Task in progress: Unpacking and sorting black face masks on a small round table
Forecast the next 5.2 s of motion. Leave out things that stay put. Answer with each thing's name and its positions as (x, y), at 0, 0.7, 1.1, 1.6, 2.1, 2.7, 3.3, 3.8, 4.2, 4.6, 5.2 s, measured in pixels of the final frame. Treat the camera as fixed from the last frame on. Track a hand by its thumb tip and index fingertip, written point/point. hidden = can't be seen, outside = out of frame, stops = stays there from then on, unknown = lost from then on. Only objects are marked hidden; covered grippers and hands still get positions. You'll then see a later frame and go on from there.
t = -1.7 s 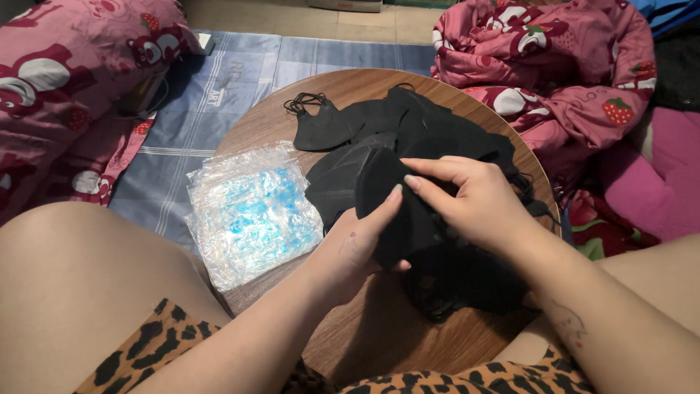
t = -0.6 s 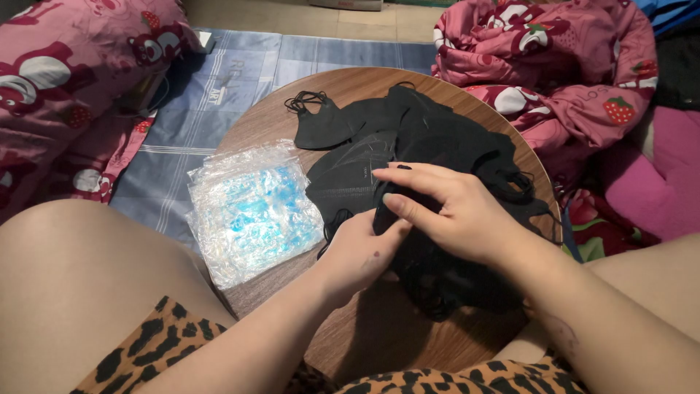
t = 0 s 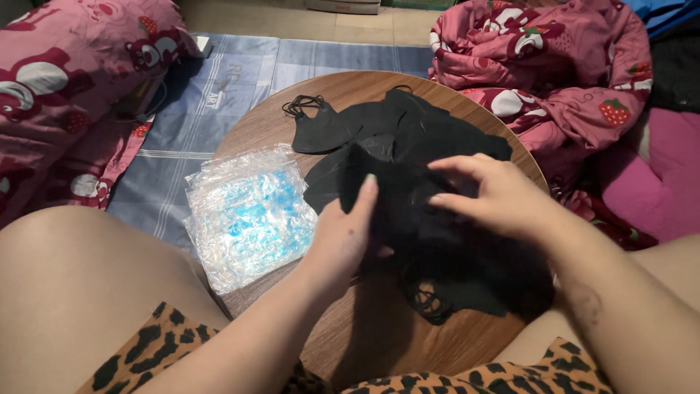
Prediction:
stack of black face masks: (381, 197) (396, 213) (392, 214) (373, 207) (395, 216) (397, 216) (397, 223) (378, 200) (383, 206) (386, 208) (387, 212)
black face mask: hidden (451, 184) (444, 165) (427, 187) (406, 213) (404, 215) hidden hidden hidden hidden hidden
black face mask: hidden hidden hidden hidden hidden hidden hidden hidden (435, 167) (434, 175) (446, 182)
left hand: (380, 174)/(388, 208) (400, 191)/(402, 222) (398, 190)/(402, 220) (391, 175)/(400, 209) (410, 186)/(413, 215) (409, 194)/(412, 226) (416, 213)/(409, 242) (375, 177)/(383, 209) (381, 182)/(387, 210) (386, 188)/(390, 218) (387, 194)/(390, 221)
right hand: (431, 204)/(426, 166) (452, 197)/(477, 169) (468, 152)/(478, 147) (442, 154)/(450, 138) (406, 182)/(404, 166) (407, 182)/(403, 164) (381, 203)/(369, 175) (425, 200)/(423, 173) (438, 187)/(460, 161) (446, 179)/(460, 173) (466, 181)/(476, 164)

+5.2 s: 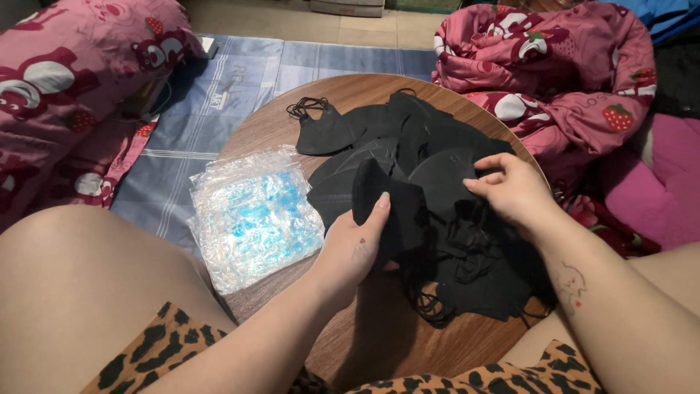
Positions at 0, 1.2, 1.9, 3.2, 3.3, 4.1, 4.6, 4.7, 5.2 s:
black face mask: (448, 184) (405, 206) (404, 215) hidden hidden hidden hidden hidden hidden
black face mask: hidden hidden hidden hidden hidden (448, 179) (463, 136) (437, 163) (407, 215)
left hand: (391, 195)/(393, 222) (404, 181)/(409, 209) (415, 200)/(413, 217) (400, 191)/(402, 222) (394, 186)/(398, 217) (405, 195)/(404, 224) (395, 194)/(417, 219) (394, 188)/(412, 214) (411, 187)/(413, 216)
right hand: (468, 184)/(479, 166) (422, 187)/(423, 169) (416, 189)/(414, 175) (437, 212)/(429, 186) (441, 210)/(436, 187) (440, 177)/(461, 171) (490, 130)/(497, 117) (467, 142)/(477, 125) (412, 188)/(410, 168)

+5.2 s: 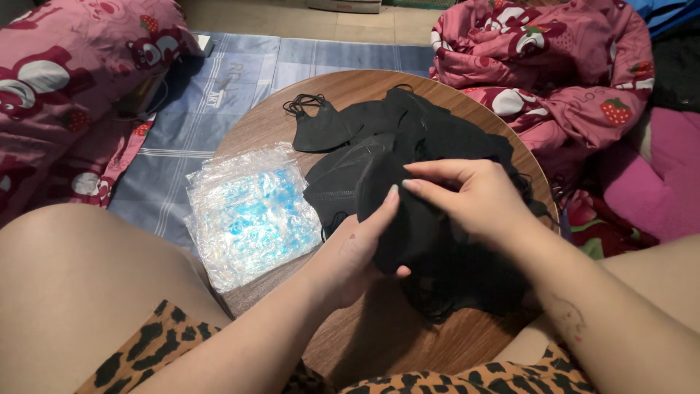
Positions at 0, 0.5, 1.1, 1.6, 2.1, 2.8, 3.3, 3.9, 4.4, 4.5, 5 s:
stack of black face masks: (398, 217) (400, 218) (409, 220) (404, 234) (385, 198) (430, 218) (430, 202) (430, 208) (403, 227) (412, 228) (430, 218)
clear plastic bag with blue print: (255, 218) (255, 218) (255, 218) (255, 218) (255, 218) (255, 218) (255, 206) (257, 206) (383, 167) (387, 185) (386, 196)
left hand: (408, 185)/(411, 213) (412, 193)/(412, 217) (423, 206)/(420, 233) (423, 219)/(417, 246) (400, 171)/(399, 206) (414, 212)/(404, 234) (309, 235)/(273, 220) (280, 225)/(263, 223) (382, 219)/(369, 205) (384, 229)/(376, 205) (329, 163)/(344, 195)
right hand: (410, 185)/(408, 165) (408, 185)/(400, 168) (402, 182)/(400, 144) (377, 218)/(367, 171) (446, 210)/(438, 181) (419, 176)/(414, 195) (432, 156)/(427, 174) (431, 165)/(426, 181) (412, 170)/(391, 189) (411, 174)/(396, 195) (429, 163)/(416, 189)

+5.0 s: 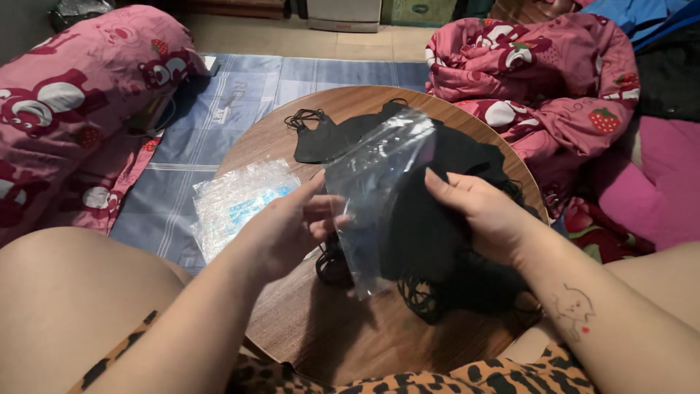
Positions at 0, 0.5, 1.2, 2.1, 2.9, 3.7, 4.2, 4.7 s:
stack of black face masks: (422, 223) (425, 229) (389, 230) (420, 236) (409, 206) (386, 217) (387, 238) (343, 169)
clear plastic bag with blue print: (378, 201) (364, 199) (366, 183) (379, 183) (425, 211) (419, 229) (416, 237) (356, 160)
left hand: (326, 172)/(342, 203) (305, 155)/(331, 162) (371, 206)/(380, 204) (399, 229)/(419, 203) (470, 285)/(482, 248) (376, 198)/(377, 186) (371, 218)/(368, 235) (314, 165)/(336, 170)
right hand: (420, 171)/(409, 196) (425, 197)/(419, 210) (401, 208)/(388, 201) (419, 191)/(401, 209) (436, 185)/(485, 190) (399, 202)/(404, 195) (383, 223)/(391, 212) (453, 152)/(424, 176)

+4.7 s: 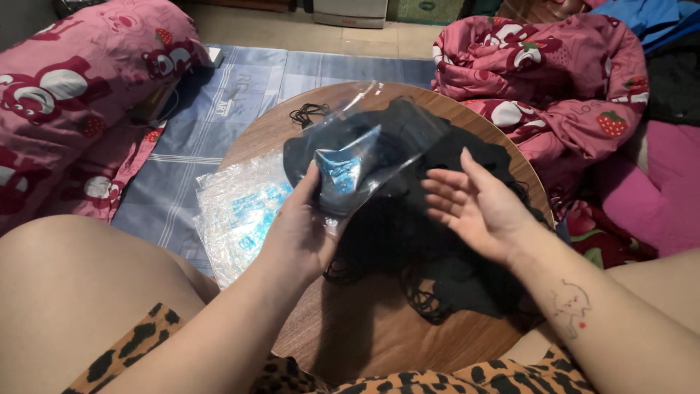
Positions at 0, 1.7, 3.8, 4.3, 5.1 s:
stack of black face masks: (348, 164) (508, 189) hidden hidden hidden
clear plastic bag with blue print: (363, 155) (511, 189) hidden hidden hidden
left hand: (319, 159)/(341, 165) (365, 190)/(383, 204) (364, 222)/(370, 228) (370, 255)/(360, 261) (387, 305)/(368, 319)
right hand: (460, 150)/(429, 174) (591, 163)/(550, 156) unknown

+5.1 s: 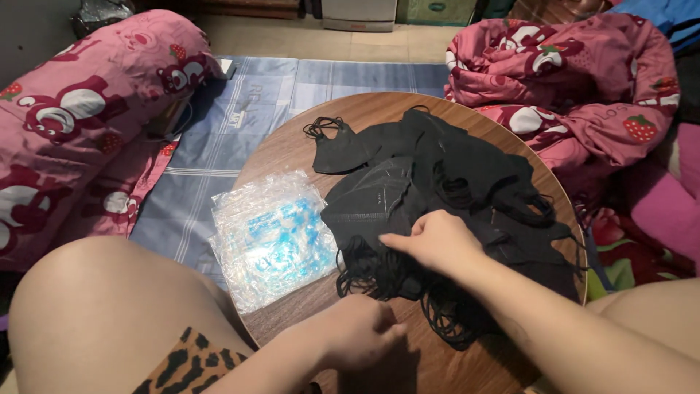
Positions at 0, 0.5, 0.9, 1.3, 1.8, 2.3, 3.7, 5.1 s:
black face mask: (370, 208) (445, 219) (440, 216) (440, 219) (434, 216) (404, 260) (396, 257) (392, 255)
black face mask: hidden hidden hidden hidden hidden (440, 194) (460, 190) (398, 249)
left hand: (406, 328)/(386, 341) (420, 303)/(414, 319) (398, 267)/(407, 282) (393, 263)/(403, 276) (389, 242)/(396, 246) (398, 237)/(414, 251) (390, 229)/(416, 252) (385, 225)/(409, 246)
right hand: (381, 237)/(423, 249) (481, 217)/(496, 216) (432, 238)/(456, 199) (433, 237)/(464, 198) (443, 202)/(447, 193) (413, 221)/(412, 222) (487, 167)/(492, 178) (480, 171)/(490, 165)

